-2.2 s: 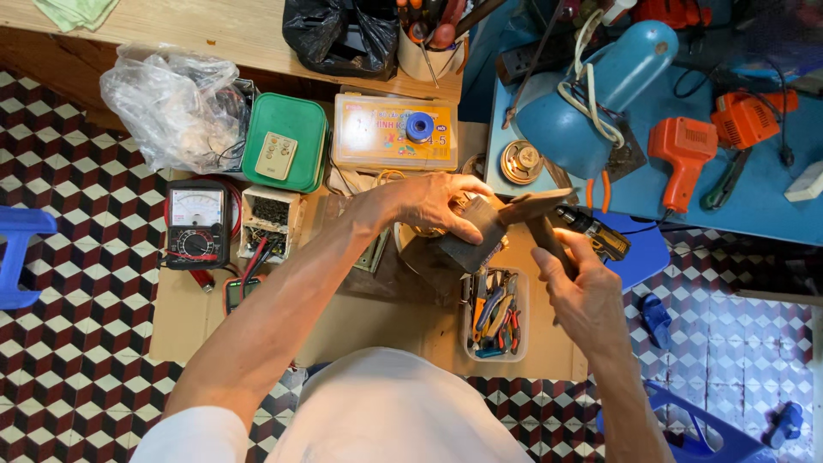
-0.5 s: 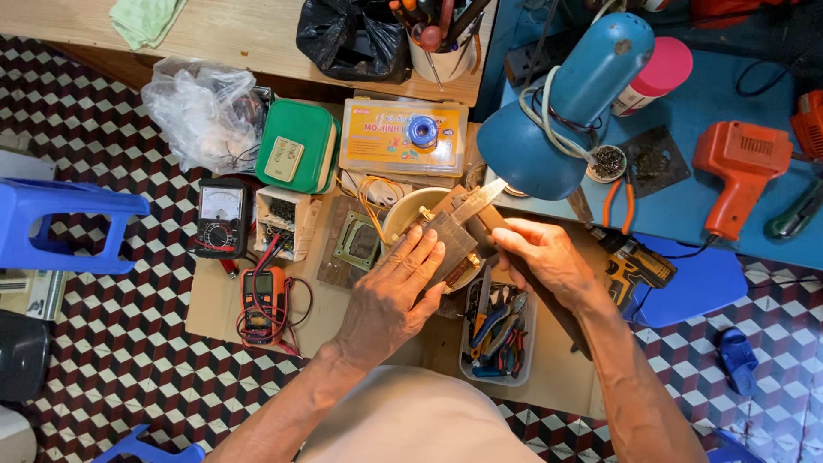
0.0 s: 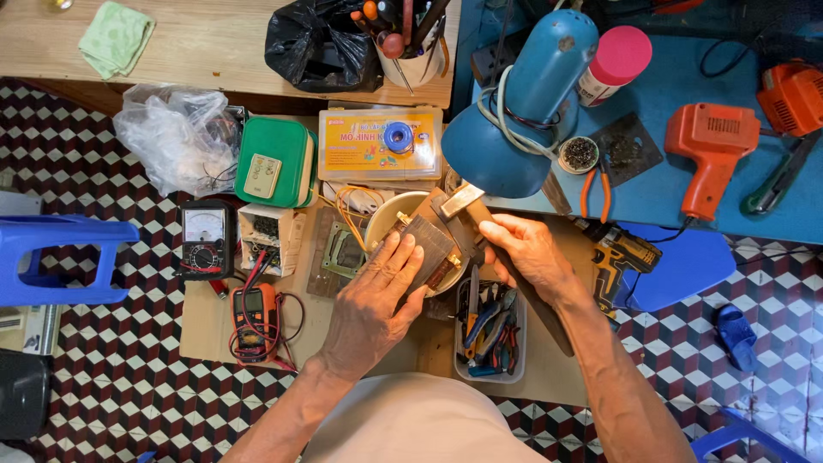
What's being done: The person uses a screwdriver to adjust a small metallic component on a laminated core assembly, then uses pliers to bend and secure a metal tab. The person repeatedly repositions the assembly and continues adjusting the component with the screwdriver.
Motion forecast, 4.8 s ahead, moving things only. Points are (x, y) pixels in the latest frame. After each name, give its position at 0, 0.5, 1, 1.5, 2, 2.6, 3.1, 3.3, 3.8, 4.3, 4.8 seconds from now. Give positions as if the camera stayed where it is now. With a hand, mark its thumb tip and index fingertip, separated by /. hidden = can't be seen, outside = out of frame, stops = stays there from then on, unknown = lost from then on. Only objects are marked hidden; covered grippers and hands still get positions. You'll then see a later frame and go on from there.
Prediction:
laminated transformer core with copper coil: (428, 247) (425, 250) (417, 256) (419, 261) (424, 260) (422, 266) (406, 270) (417, 269) (318, 259) stops
wooden-handled hammer: (504, 256) (501, 253) (501, 247) (502, 250) (510, 270) (508, 349) stops
thin steel lamination strip: hidden hidden hidden hidden hidden hidden hidden hidden (471, 306) (346, 344) (379, 296)
left hand: (421, 291)/(418, 249) (419, 292)/(417, 250) (418, 292)/(412, 252) (418, 295)/(414, 255) (417, 298)/(413, 258) (418, 298)/(412, 256) (377, 321)/(350, 263) (336, 336)/(319, 281) (323, 335)/(336, 313) (325, 323)/(354, 335) (318, 282)/(344, 266)
right hand: (482, 229)/(471, 235) (480, 234)/(475, 246) (480, 235)/(476, 247) (475, 237)/(476, 253) (495, 259)/(490, 271) (492, 297)/(501, 287) (473, 251)/(477, 250) (477, 265)/(473, 268) (462, 344)/(486, 321) (351, 379)/(366, 349) (373, 303)/(395, 285)

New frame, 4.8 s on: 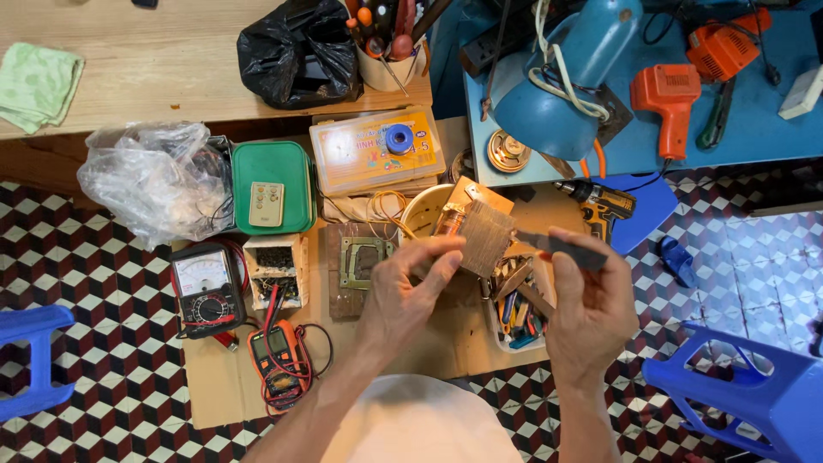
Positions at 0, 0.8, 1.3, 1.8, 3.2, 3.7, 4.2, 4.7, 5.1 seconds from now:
thin steel lamination strip: (561, 248) (564, 231) (560, 245) (568, 247) (523, 226) (500, 199) (491, 198) (488, 201) (478, 197)
left hand: (454, 265)/(456, 246) (463, 288)/(478, 183) (468, 278)/(492, 185) (467, 271)/(487, 198) (480, 225)/(481, 197) (478, 225)/(479, 192) (479, 229)/(476, 199) (478, 227)/(477, 197) (479, 226)/(477, 192)
right hand: (559, 256)/(573, 234) (579, 230)/(585, 216) (571, 246)/(576, 234) (579, 248)/(582, 237) (522, 247)/(535, 229) (505, 212)/(518, 189) (499, 211)/(510, 186) (493, 221)/(505, 194) (487, 211)/(495, 187)

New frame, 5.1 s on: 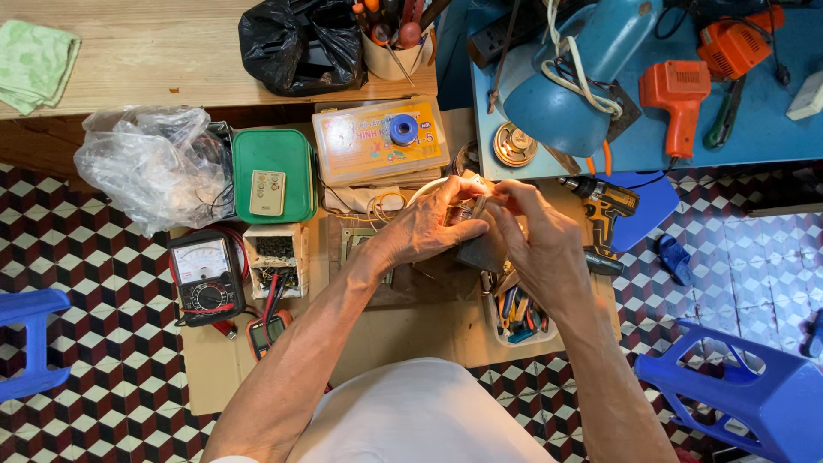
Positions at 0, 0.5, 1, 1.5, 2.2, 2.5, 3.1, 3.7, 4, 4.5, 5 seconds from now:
laminated transformer core with copper coil: (481, 237) (482, 238) (483, 241) (497, 234) stops
thin steel lamination strip: (486, 198) (483, 202) (505, 204) (520, 206) (493, 203) (509, 204) (500, 273) (442, 297) (436, 308) (498, 307) (554, 315)
spare steel lamination strips: hidden hidden hidden hidden hidden hidden (487, 260) (425, 304) (432, 315) (428, 295) (486, 294)
left hand: (485, 227)/(484, 192) (482, 233)/(484, 197) (481, 234)/(482, 200) (498, 223)/(492, 198) (503, 222)/(495, 194) (498, 224)/(491, 194) (497, 287)/(501, 268) (434, 303)/(436, 322) (433, 311)/(449, 313) (420, 313)/(421, 289) (453, 300)/(474, 284)
right hand: (494, 213)/(503, 188) (502, 199)/(500, 177) (481, 198)/(471, 192) (525, 196)/(524, 197) (508, 215)/(515, 212) (529, 221)/(524, 223) (523, 297)/(512, 295) (462, 311)/(446, 324) (456, 322)/(441, 333) (515, 340)/(509, 319) (580, 308)/(573, 306)

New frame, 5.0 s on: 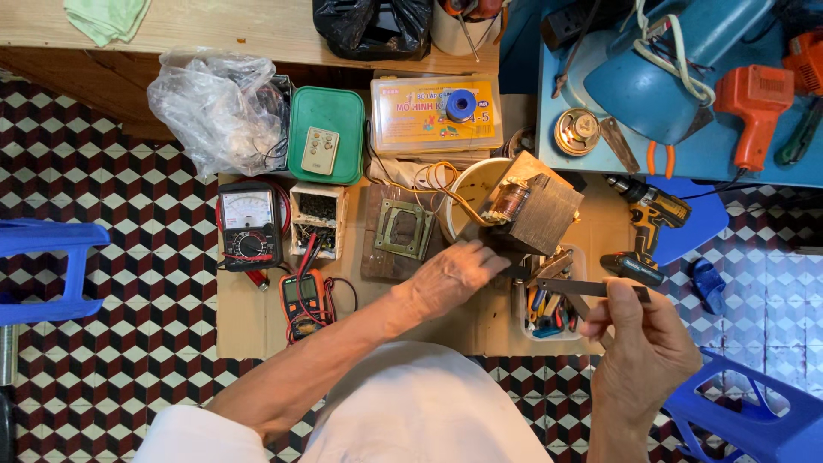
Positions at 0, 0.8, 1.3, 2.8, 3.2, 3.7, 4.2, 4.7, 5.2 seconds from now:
laminated transformer core with copper coil: (539, 213) (539, 213) (531, 213) (524, 222) stops
thin steel lamination strip: (589, 289) (617, 262) (580, 199) (564, 176) (561, 178) (559, 177) (553, 178) (547, 183) (534, 175)
left hand: (479, 273)/(502, 260) (483, 274)/(510, 251) (506, 213)/(497, 182) (533, 201)/(522, 162) (533, 202)/(522, 165) (533, 202)/(522, 165) (532, 202)/(522, 167) (531, 204)/(535, 162) (528, 211)/(536, 162)
right hand: (618, 284)/(610, 283) (661, 241)/(657, 219) (579, 198)/(590, 181) (557, 180)/(573, 162) (556, 183)/(570, 166) (553, 181)/(572, 166) (543, 189)/(561, 172) (530, 188)/(553, 151) (546, 177)/(538, 167)

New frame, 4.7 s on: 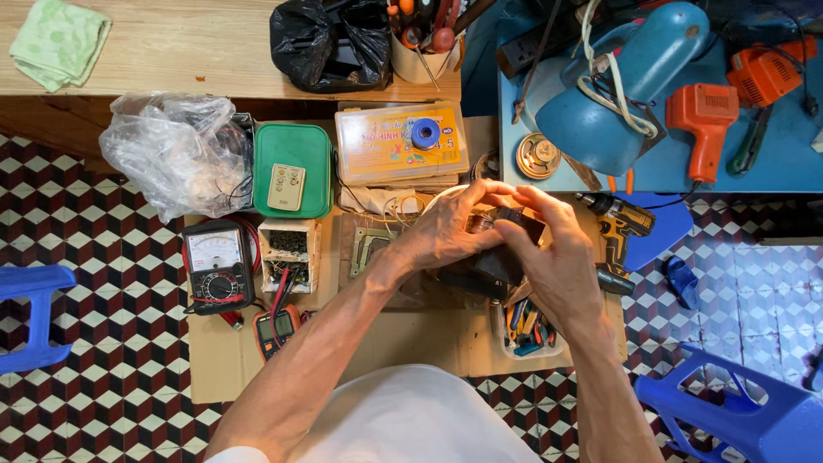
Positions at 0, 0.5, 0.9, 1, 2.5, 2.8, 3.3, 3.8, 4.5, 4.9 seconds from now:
laminated transformer core with copper coil: (496, 251) (500, 250) (501, 249) (501, 248) (491, 250) (489, 253) (489, 255) (494, 247) (506, 211) (507, 209)
thin steel lamination strip: (518, 220) (507, 208) (509, 205) (501, 214) (504, 219) (504, 219) (502, 223) (513, 219) stops
left hand: (505, 237)/(507, 194) (503, 243)/(508, 192) (503, 245)/(513, 199) (503, 244)/(511, 199) (504, 242)/(515, 211) (502, 243)/(510, 212) (498, 248)/(501, 216) (497, 249)/(492, 223) (500, 253)/(481, 207) (499, 253)/(480, 209)
right hand: (502, 225)/(522, 187) (518, 211)/(510, 198) (521, 201)/(514, 193) (518, 207)/(511, 203) (510, 225)/(521, 204) (506, 223)/(519, 204) (505, 227)/(519, 210) (509, 234)/(525, 206) (505, 245)/(526, 217) (506, 242)/(520, 219)

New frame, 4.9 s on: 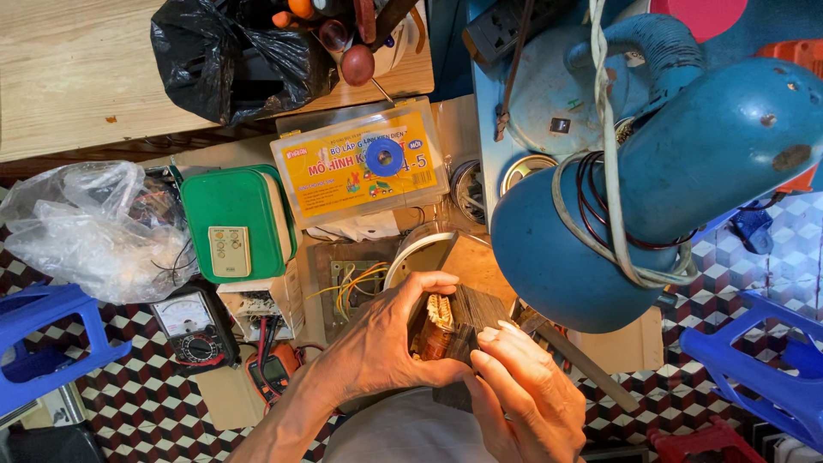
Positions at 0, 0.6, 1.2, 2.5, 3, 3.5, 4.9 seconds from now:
laminated transformer core with copper coil: (460, 337) (461, 341) (460, 342) (467, 341) (462, 356) (487, 359) (482, 353)
thin steel lamination strip: (471, 337) (477, 329) (479, 309) (491, 293) (484, 273) (523, 219) hidden
left hand: (460, 375)/(447, 280) (462, 376)/(447, 283) (463, 379)/(447, 285) (465, 370)/(450, 278) (462, 385)/(440, 299) (481, 385)/(445, 307) (431, 380)/(413, 352)
right hand: (465, 369)/(480, 350) (479, 349)/(503, 330) (483, 323)/(502, 296) (487, 300)/(500, 276) (482, 268)/(485, 246) (557, 184)/(542, 191) (534, 367)/(570, 304)

